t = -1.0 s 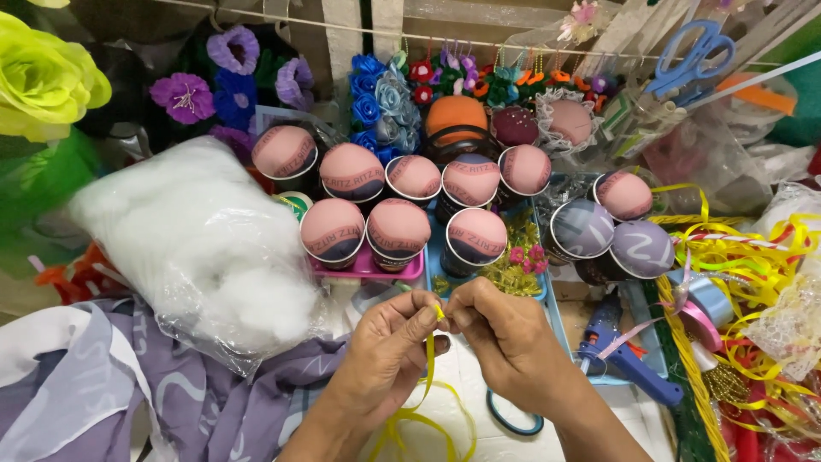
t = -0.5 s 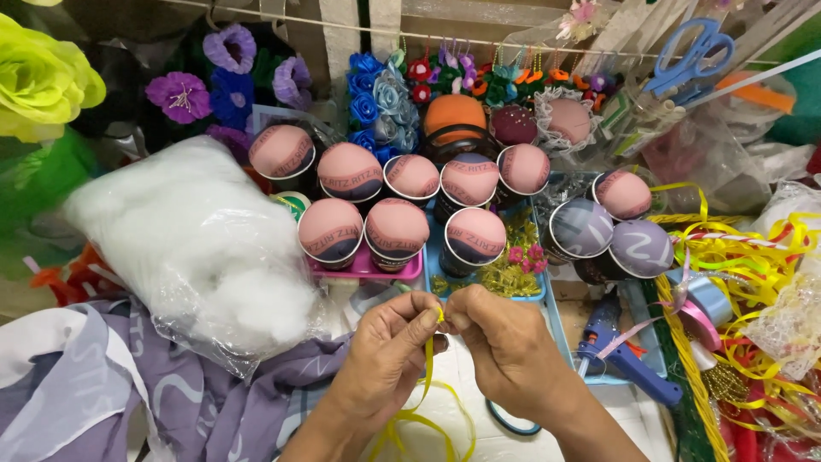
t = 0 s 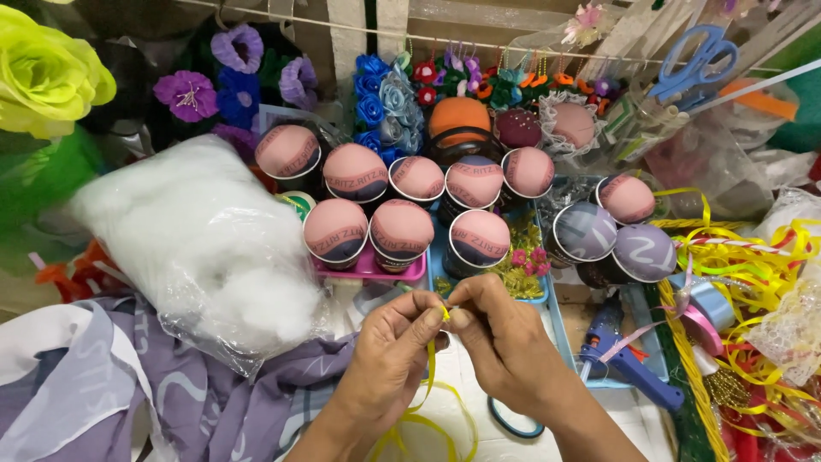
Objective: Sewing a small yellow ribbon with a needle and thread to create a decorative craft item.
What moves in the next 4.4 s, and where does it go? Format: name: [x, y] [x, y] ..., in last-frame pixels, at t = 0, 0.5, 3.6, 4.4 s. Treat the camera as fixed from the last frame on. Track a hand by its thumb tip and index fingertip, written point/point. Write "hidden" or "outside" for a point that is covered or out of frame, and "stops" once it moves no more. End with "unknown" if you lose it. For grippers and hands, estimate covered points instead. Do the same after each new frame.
thin yellow ribbon: [430, 382] [429, 381] [416, 422] [423, 413]
sewing needle with thread: [449, 312] [448, 310] hidden [460, 339]
left hand: [441, 312]/[443, 313] [438, 311]/[441, 311] [436, 307]/[438, 312] [445, 334]/[452, 340]
right hand: [456, 314]/[454, 306] [459, 311]/[463, 321] [788, 290]/[778, 300] [479, 344]/[471, 351]

